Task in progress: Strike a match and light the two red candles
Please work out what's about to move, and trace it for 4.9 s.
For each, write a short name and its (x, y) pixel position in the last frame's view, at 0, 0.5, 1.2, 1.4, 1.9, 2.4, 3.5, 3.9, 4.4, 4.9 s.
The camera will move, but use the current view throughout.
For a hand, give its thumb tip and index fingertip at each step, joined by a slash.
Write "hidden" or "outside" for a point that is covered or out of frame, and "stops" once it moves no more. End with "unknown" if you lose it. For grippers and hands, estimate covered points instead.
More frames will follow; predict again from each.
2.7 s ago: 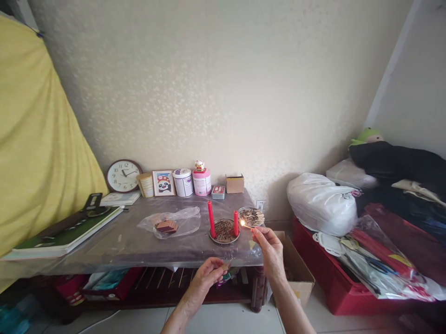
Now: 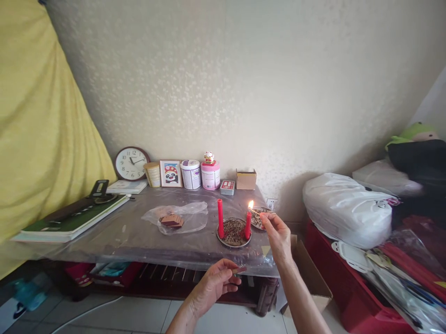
wooden match: (256, 212) (231, 206) (225, 202) stops
small brown match striker strip: (240, 270) (240, 276) (241, 278) stops
left hand: (231, 270)/(235, 268) (236, 276)/(238, 273) (237, 278)/(239, 274) stops
right hand: (262, 216)/(261, 216) (239, 209)/(238, 211) (232, 206)/(231, 208) (231, 206)/(232, 207) (230, 205)/(232, 206) stops

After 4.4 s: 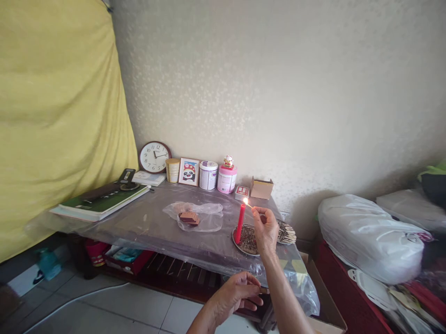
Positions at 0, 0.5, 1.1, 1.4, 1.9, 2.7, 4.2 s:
wooden match: (249, 206) (250, 205) (248, 206) (248, 206) (249, 206) (273, 213) (275, 223)
right hand: (255, 210)/(254, 212) (256, 210)/(254, 211) (254, 210)/(253, 212) (253, 210)/(252, 212) (254, 209)/(253, 210) (280, 216)/(277, 218) (281, 225)/(277, 227)

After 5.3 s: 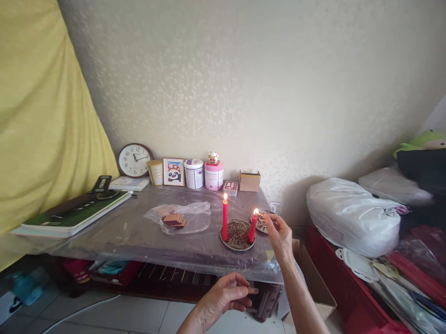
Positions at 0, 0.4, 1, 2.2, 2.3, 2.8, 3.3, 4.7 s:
wooden match: (261, 214) (270, 216) (266, 211) hidden hidden hidden hidden hidden
small brown match striker strip: (252, 291) (253, 291) (255, 294) (245, 286) (244, 285) (242, 282) stops
left hand: (249, 291)/(248, 288) (248, 290)/(247, 288) (251, 293)/(250, 291) (245, 293)/(244, 286) (246, 293)/(245, 285) (241, 288)/(241, 281) (240, 287)/(240, 279) (240, 286)/(241, 277)
right hand: (267, 217)/(263, 217) (276, 216)/(273, 219) (268, 212)/(266, 212) (246, 293)/(247, 294) (246, 293)/(247, 294) (245, 289)/(246, 285) (241, 289)/(242, 285) (242, 289)/(242, 284)

